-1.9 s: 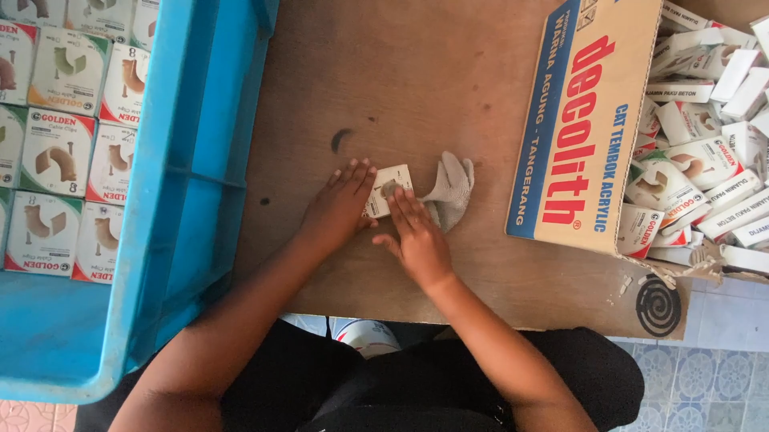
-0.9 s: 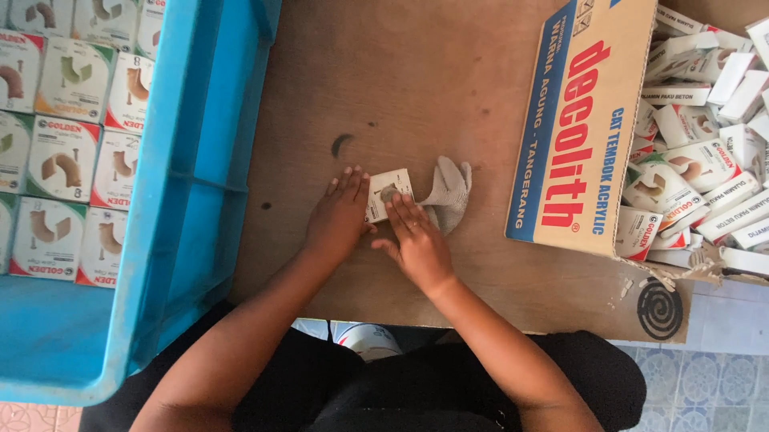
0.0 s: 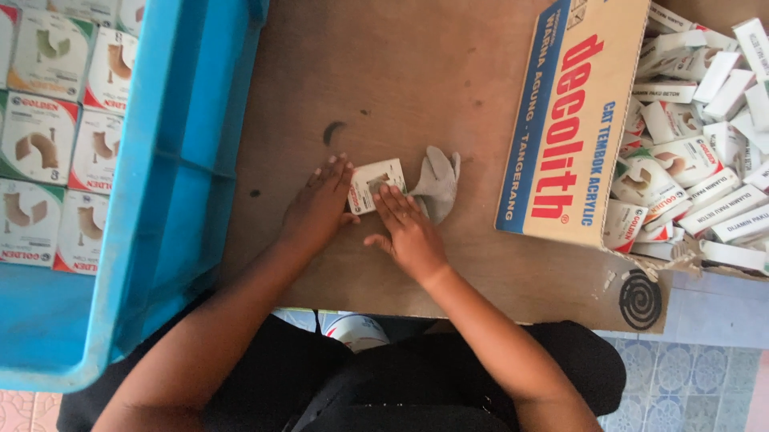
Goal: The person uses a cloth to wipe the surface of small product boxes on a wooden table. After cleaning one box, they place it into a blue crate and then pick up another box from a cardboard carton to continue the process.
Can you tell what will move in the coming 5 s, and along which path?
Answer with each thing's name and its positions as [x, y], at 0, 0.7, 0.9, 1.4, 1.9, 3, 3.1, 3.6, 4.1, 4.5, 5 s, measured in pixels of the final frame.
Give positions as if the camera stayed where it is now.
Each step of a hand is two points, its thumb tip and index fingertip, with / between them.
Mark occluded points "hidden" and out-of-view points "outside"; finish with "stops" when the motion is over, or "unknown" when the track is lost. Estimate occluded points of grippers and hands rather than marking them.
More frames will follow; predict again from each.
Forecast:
left hand: [356, 217]/[351, 165] [352, 210]/[341, 143] [343, 209]/[341, 144] [344, 214]/[345, 145] [347, 212]/[354, 150] [351, 209]/[376, 168] [350, 206]/[373, 169] [354, 185]/[371, 158] [374, 235]/[371, 164] [360, 226]/[373, 162] [357, 229]/[358, 153]
right hand: [363, 242]/[375, 195] [353, 209]/[370, 169] [350, 222]/[361, 179] [342, 214]/[356, 169] [340, 239]/[350, 191] [364, 244]/[371, 200] [372, 230]/[377, 195] [376, 237]/[388, 195] [373, 252]/[384, 211] [366, 205]/[377, 166] [359, 209]/[372, 169]

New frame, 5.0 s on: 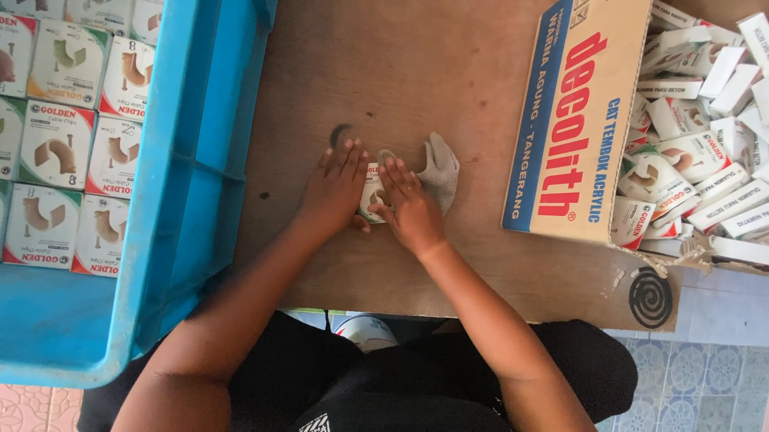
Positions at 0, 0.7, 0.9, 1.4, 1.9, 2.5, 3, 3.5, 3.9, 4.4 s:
left hand: [365, 229]/[366, 154] [365, 228]/[359, 158] [364, 227]/[359, 157] [365, 228]/[359, 159] [359, 224]/[356, 150] [358, 206]/[352, 145] [359, 208]/[357, 147] [364, 238]/[363, 155] [365, 231]/[364, 156] [368, 231]/[363, 155]
right hand: [368, 209]/[380, 169] [370, 249]/[386, 209] [369, 232]/[383, 192] [367, 247]/[376, 211] [365, 253]/[372, 219] [351, 210]/[358, 174] [346, 213]/[358, 175] [359, 258]/[363, 210] [360, 249]/[366, 204] [363, 226]/[378, 187]

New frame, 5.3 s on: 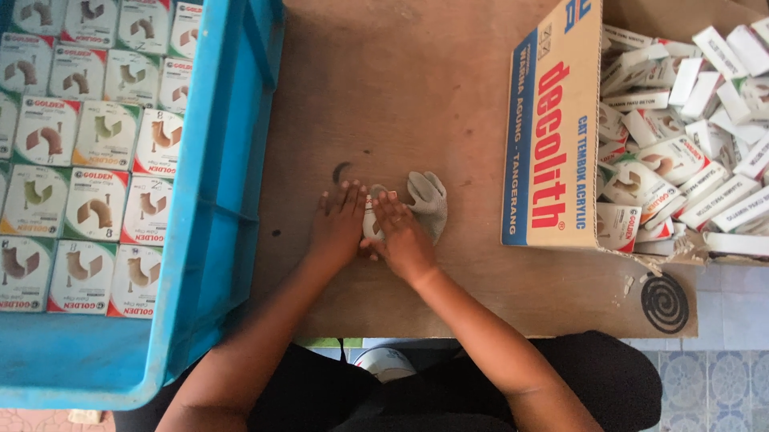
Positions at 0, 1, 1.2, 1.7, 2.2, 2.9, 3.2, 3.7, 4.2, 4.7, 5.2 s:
left hand: [367, 244]/[363, 188] [362, 249]/[357, 179] [367, 249]/[362, 180] [375, 258]/[362, 182] [375, 257]/[373, 192] [374, 256]/[374, 192] [374, 257]/[370, 187] [378, 258]/[367, 188] [374, 257]/[368, 189] stops
right hand: [363, 242]/[374, 202] [355, 243]/[369, 206] [354, 243]/[371, 206] [374, 274]/[387, 233] [368, 240]/[379, 208] [374, 263]/[379, 237] [371, 237]/[378, 215] [389, 261]/[387, 252] [377, 281]/[375, 243] [370, 278]/[380, 218] [361, 267]/[375, 202]

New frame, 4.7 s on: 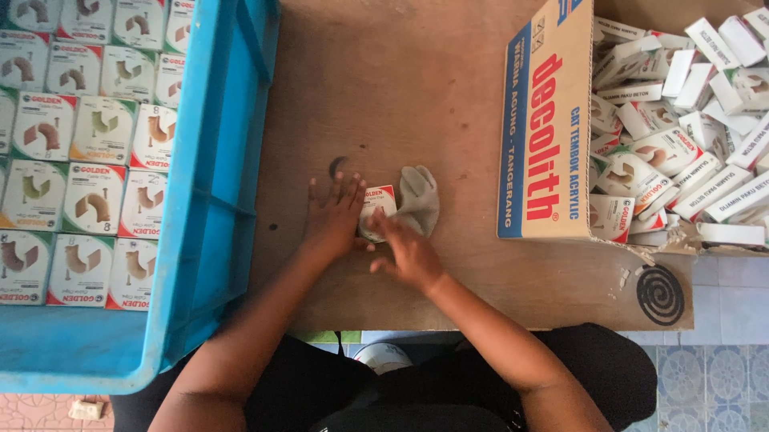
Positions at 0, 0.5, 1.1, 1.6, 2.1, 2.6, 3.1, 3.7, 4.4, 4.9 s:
right hand: [366, 270]/[376, 211] [358, 259]/[371, 195] [347, 252]/[365, 192] [350, 238]/[373, 182] [365, 244]/[389, 194] [372, 244]/[388, 195] [381, 297]/[386, 224] [354, 270]/[372, 200] [367, 280]/[383, 218] [361, 282]/[378, 220]

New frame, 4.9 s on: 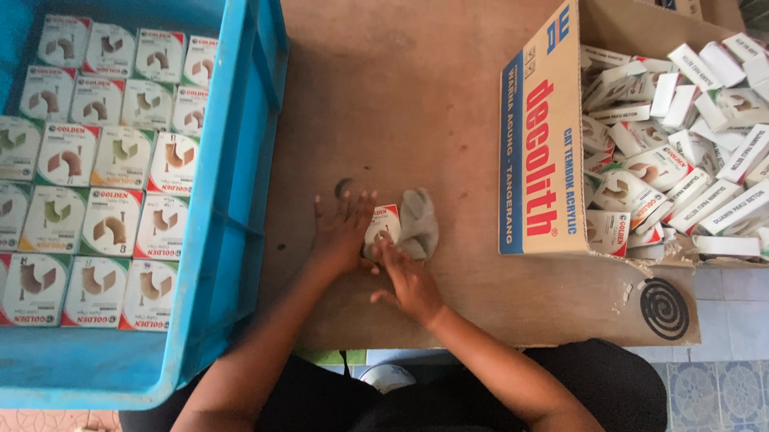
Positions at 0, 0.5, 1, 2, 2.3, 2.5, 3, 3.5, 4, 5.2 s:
grey cloth: [418, 223] [418, 223] [418, 223] [418, 223] [418, 223] [418, 223] [418, 223] [427, 211] [429, 211] [423, 213]
left hand: [377, 274]/[375, 195] [375, 268]/[372, 195] [374, 268]/[369, 194] [377, 271]/[372, 195] [378, 273]/[372, 194] [377, 271]/[372, 195] [379, 273]/[376, 199] [380, 274]/[372, 200] [382, 250]/[383, 201] [376, 267]/[376, 232]
right hand: [367, 299]/[383, 238] [370, 273]/[390, 221] [370, 250]/[388, 198] [376, 267]/[394, 211] [390, 287]/[394, 235] [377, 274]/[391, 220] [381, 269]/[397, 214] [387, 273]/[384, 203] [405, 235]/[393, 203] [391, 261]/[383, 243]

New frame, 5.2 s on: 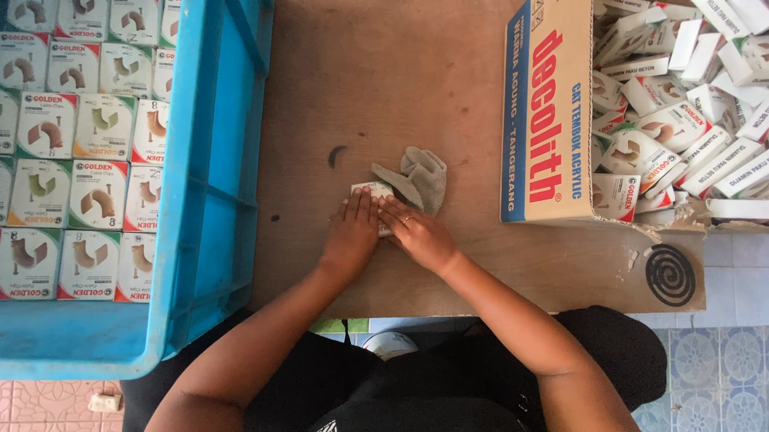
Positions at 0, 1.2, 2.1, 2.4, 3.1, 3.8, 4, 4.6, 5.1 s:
left hand: [373, 237]/[373, 201] [376, 239]/[372, 195] [370, 234]/[364, 186] [374, 231]/[364, 186] [369, 230]/[362, 178] stops
right hand: [387, 231]/[379, 212] [385, 223]/[378, 207] [374, 232]/[374, 208] [375, 226]/[371, 200] [364, 252]/[370, 209] [360, 251]/[372, 206] [369, 255]/[372, 217] [370, 230]/[372, 197] [371, 224]/[381, 189]

